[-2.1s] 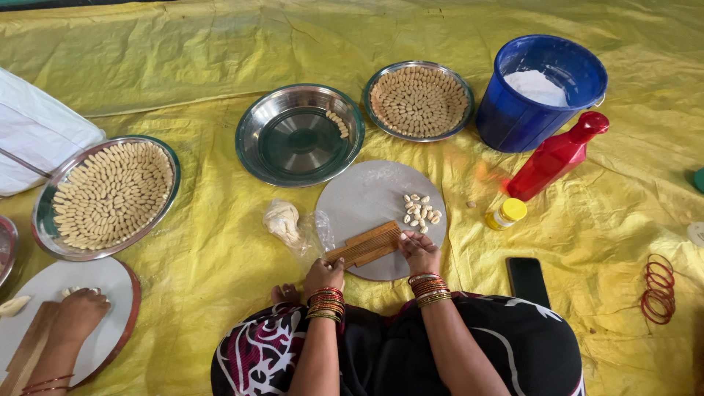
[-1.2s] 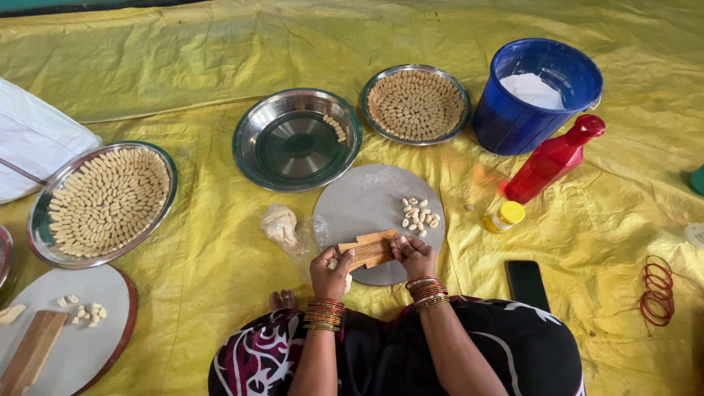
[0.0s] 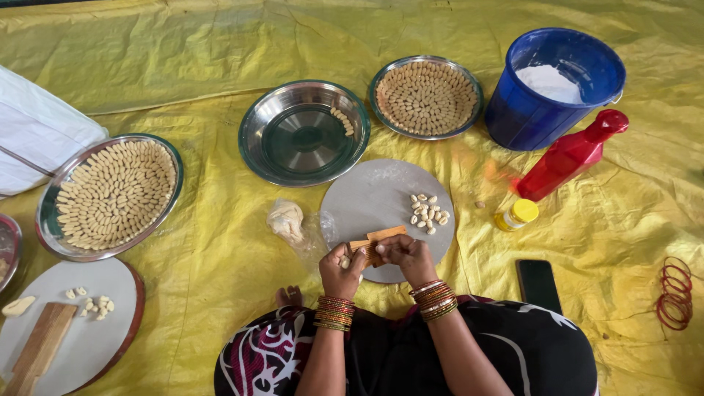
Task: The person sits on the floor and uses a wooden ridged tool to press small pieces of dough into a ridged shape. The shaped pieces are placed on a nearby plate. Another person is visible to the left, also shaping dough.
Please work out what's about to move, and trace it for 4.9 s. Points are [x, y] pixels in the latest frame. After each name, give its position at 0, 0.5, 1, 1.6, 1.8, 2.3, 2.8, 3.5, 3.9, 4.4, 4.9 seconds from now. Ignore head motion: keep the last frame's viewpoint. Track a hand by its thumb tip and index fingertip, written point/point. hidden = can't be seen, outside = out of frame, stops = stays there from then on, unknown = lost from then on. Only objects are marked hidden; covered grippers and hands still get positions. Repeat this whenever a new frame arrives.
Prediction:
hand-sized dough lump: [350, 268] [351, 269] [349, 270] [348, 271] [348, 270] [349, 271] [347, 273] [346, 272] [345, 273] [344, 275] [346, 282]
small dough piece: [398, 243] [390, 246] [381, 250] [386, 248] [387, 249] [389, 248] [385, 243] [384, 243] [385, 243] [421, 228] hidden
left hand: [362, 249]/[355, 263] [363, 251]/[360, 260] [362, 251]/[355, 266] [361, 252]/[356, 265] [362, 251]/[355, 266] [361, 251]/[352, 267] [354, 248]/[345, 264] [354, 248]/[347, 263] [353, 248]/[344, 265] [349, 248]/[344, 261] [348, 256]/[338, 264]
right hand: [382, 249]/[381, 246] [380, 248]/[381, 243] [385, 249]/[386, 243] [393, 248]/[392, 244] [396, 248]/[395, 244] [398, 249]/[398, 246] [392, 241]/[390, 238] [385, 246]/[386, 239] [386, 247]/[387, 241] [422, 231]/[421, 225] [433, 235]/[434, 212]

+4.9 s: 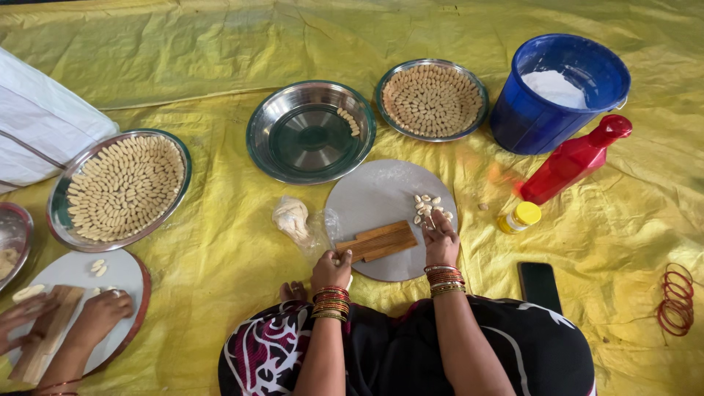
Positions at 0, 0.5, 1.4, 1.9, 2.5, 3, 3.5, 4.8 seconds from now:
hand-sized dough lump: [348, 277] [356, 269] [370, 272] [362, 271] [350, 274] stops
left hand: [350, 251]/[340, 259] [344, 238]/[352, 238] [375, 242]/[374, 233] [364, 241]/[364, 235] [341, 244]/[341, 255] [344, 246]/[341, 253] [341, 248]/[338, 251] [353, 241]/[349, 245]
right hand: [435, 232]/[436, 211] [394, 243]/[390, 241] [371, 251]/[376, 249] [404, 235]/[403, 227] [407, 232]/[407, 226] [404, 228]/[402, 227] [418, 224]/[404, 228] [408, 231]/[408, 231]

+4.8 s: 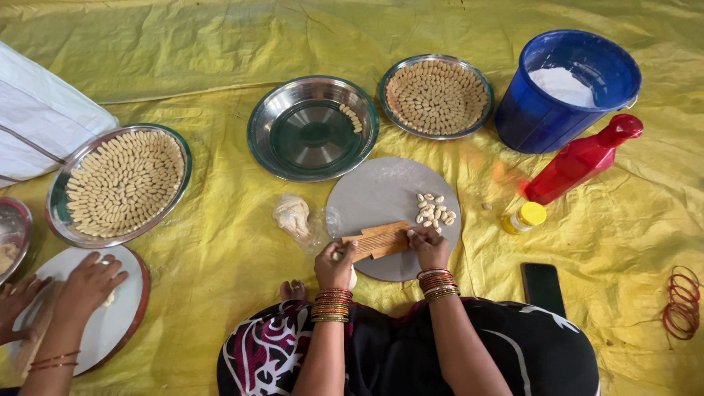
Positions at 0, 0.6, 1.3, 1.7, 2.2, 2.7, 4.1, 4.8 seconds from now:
hand-sized dough lump: [351, 275] [343, 252] [341, 249] stops
small dough piece: [410, 233] [389, 232] [379, 237] [384, 238] [389, 238] [392, 238] [391, 235] [389, 232]
right hand: [411, 232]/[411, 232] [391, 231]/[390, 229] [381, 236]/[382, 231] [386, 237]/[387, 232] [395, 238]/[394, 234] [398, 238]/[399, 236] [395, 233]/[396, 233] [389, 232]/[391, 229]

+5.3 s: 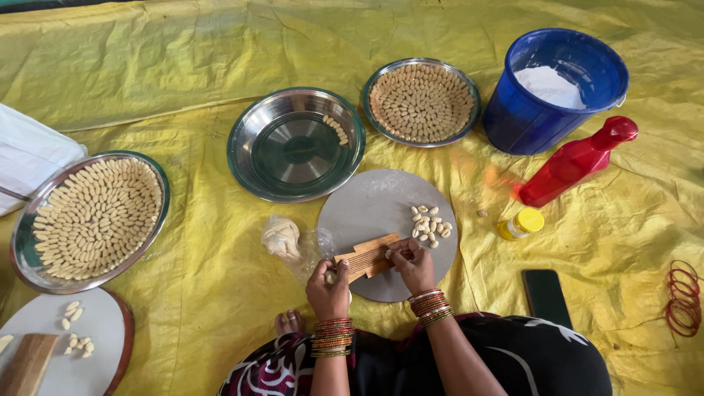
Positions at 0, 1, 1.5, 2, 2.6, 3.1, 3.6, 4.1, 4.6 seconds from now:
hand-sized dough lump: [331, 277] [330, 277] [330, 278] [330, 278] [327, 273] [353, 277] [363, 284] [355, 274] [363, 287]
small dough piece: [389, 254] [396, 244] [398, 253] [399, 252] [365, 268] hidden hidden hidden hidden
left hand: [345, 260]/[341, 271] [344, 259]/[343, 270] [344, 259]/[341, 270] [340, 266]/[336, 275] [330, 264]/[322, 256] [353, 257]/[358, 249] [364, 256]/[359, 264] [366, 258]/[362, 253] [359, 262]/[360, 253]
right hand: [392, 253]/[393, 250] [398, 246]/[398, 242] [400, 246]/[398, 241] [401, 250]/[396, 246] [368, 266]/[364, 254] [362, 283]/[354, 272] [370, 275]/[370, 272] [375, 267]/[368, 263] [412, 254]/[406, 241]

